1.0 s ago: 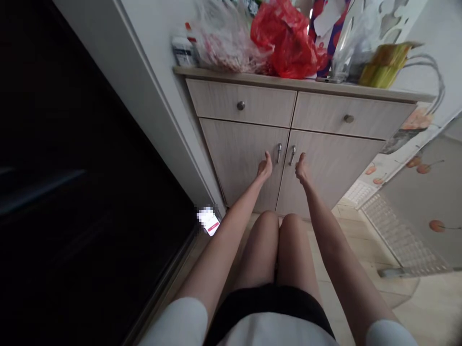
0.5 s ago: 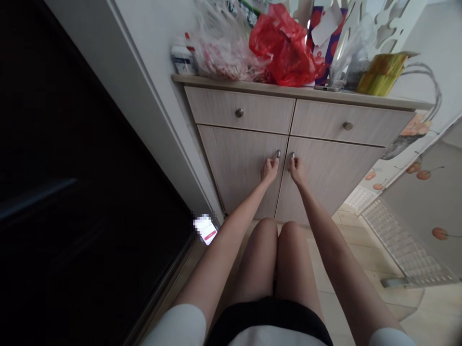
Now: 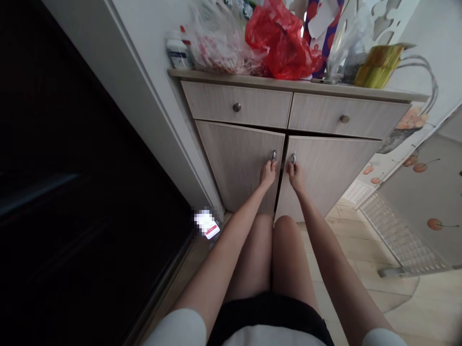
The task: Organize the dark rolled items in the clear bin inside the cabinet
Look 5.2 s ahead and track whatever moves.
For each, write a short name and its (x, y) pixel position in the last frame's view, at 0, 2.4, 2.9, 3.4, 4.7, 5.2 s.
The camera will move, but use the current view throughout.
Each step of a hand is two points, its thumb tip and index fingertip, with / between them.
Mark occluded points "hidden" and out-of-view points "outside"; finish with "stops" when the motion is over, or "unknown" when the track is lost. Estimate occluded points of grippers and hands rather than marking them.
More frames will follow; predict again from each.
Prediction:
light wood cabinet door: hidden (194, 190) (194, 190) (195, 181) stops
light wood cabinet door: (326, 178) (394, 218) (392, 217) (390, 208) stops
right hand: (290, 163)/(288, 168) (432, 245)/(441, 261) (432, 244)/(440, 258) unknown

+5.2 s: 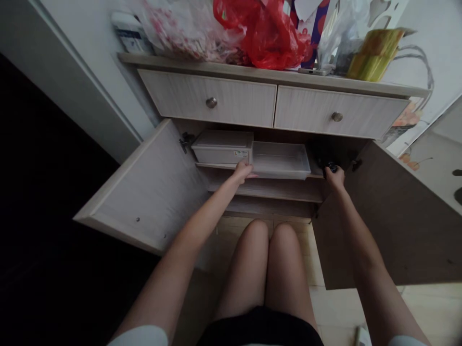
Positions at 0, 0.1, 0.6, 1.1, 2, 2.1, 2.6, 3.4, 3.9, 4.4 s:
clear plastic bin: (280, 161) (279, 172) (269, 220) (274, 225) stops
black plaid folded umbrella: (325, 160) (328, 161) (305, 212) (279, 221) (271, 215) (271, 215) (273, 209) stops
navy folded umbrella: hidden hidden (320, 155) (320, 155) (320, 155) (320, 155) (320, 155) (318, 161) (286, 221) (271, 230)
left hand: (254, 167)/(254, 164) (252, 175)/(250, 172) (244, 237)/(236, 237) (242, 236)/(242, 225) (241, 228)/(243, 221) stops
right hand: (326, 168)/(329, 167) (330, 170)/(333, 169) (312, 229)/(315, 219) (297, 232)/(294, 221) (294, 217)/(290, 209) (293, 216)/(291, 210) (304, 175)/(308, 172) (324, 172)/(326, 167) (307, 224)/(304, 216) (300, 233)/(294, 226)

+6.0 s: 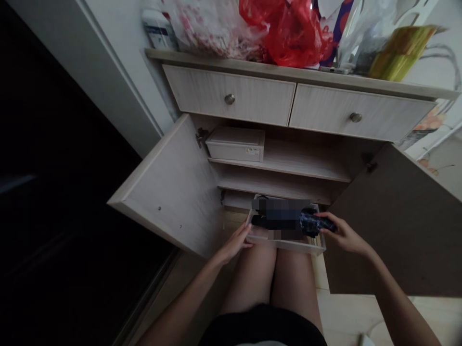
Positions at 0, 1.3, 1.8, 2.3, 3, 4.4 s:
clear plastic bin: (285, 225) (282, 229) (286, 226) (301, 217) (322, 203) (313, 181)
white plastic drawer case: (235, 144) (234, 146) (259, 150) (268, 154) (259, 160) (261, 167)
blue patterned folded umbrella: (316, 224) (286, 239) stops
left hand: (252, 224)/(254, 222) (252, 154)/(248, 144) (271, 156)/(273, 151) (243, 142)/(240, 150) (230, 154)/(232, 161) (230, 162)/(230, 166)
right hand: (320, 230)/(315, 219) (317, 223)/(304, 217) (319, 220)/(311, 217) unknown

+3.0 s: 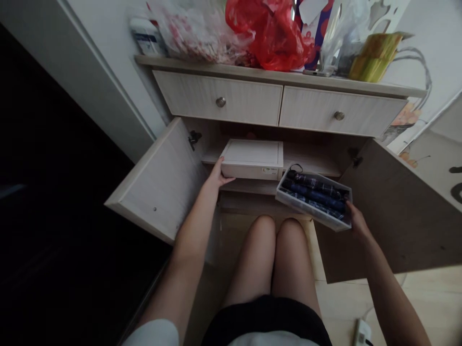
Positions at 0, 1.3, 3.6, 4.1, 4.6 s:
clear plastic bin: (314, 198) (305, 177) hidden hidden hidden
white plastic drawer case: (252, 160) (255, 167) (278, 152) (276, 145) (275, 145)
left hand: (224, 155)/(226, 162) (223, 163)/(224, 167) (255, 160)/(253, 162) (257, 150)/(256, 153) unknown
right hand: (344, 201)/(338, 204) (328, 171)/(321, 174) unknown

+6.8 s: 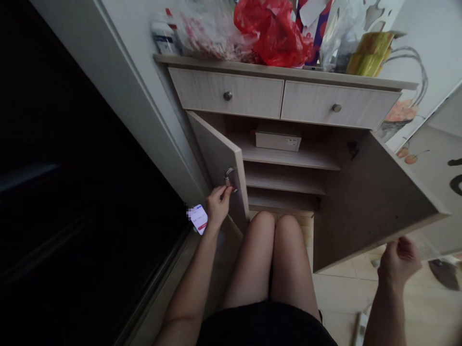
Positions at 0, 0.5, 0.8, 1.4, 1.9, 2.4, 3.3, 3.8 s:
light wood cabinet door: (222, 168) (231, 163) (231, 162) (234, 160) stops
light wood cabinet door: (372, 202) (329, 177) (320, 173) (318, 169) (318, 164) stops
left hand: (230, 187)/(233, 190) (256, 172)/(258, 175) (261, 168)/(262, 171) (269, 158)/(268, 163) (270, 154)/(269, 159) (271, 152)/(269, 157) (271, 153)/(271, 157) (247, 153)/(248, 141)
right hand: (392, 235)/(392, 234) (314, 198)/(315, 199) (287, 170)/(288, 173) (281, 157)/(282, 160) (280, 154)/(282, 157) (280, 154)/(281, 156) (279, 154)/(282, 156) (295, 156)/(299, 141)

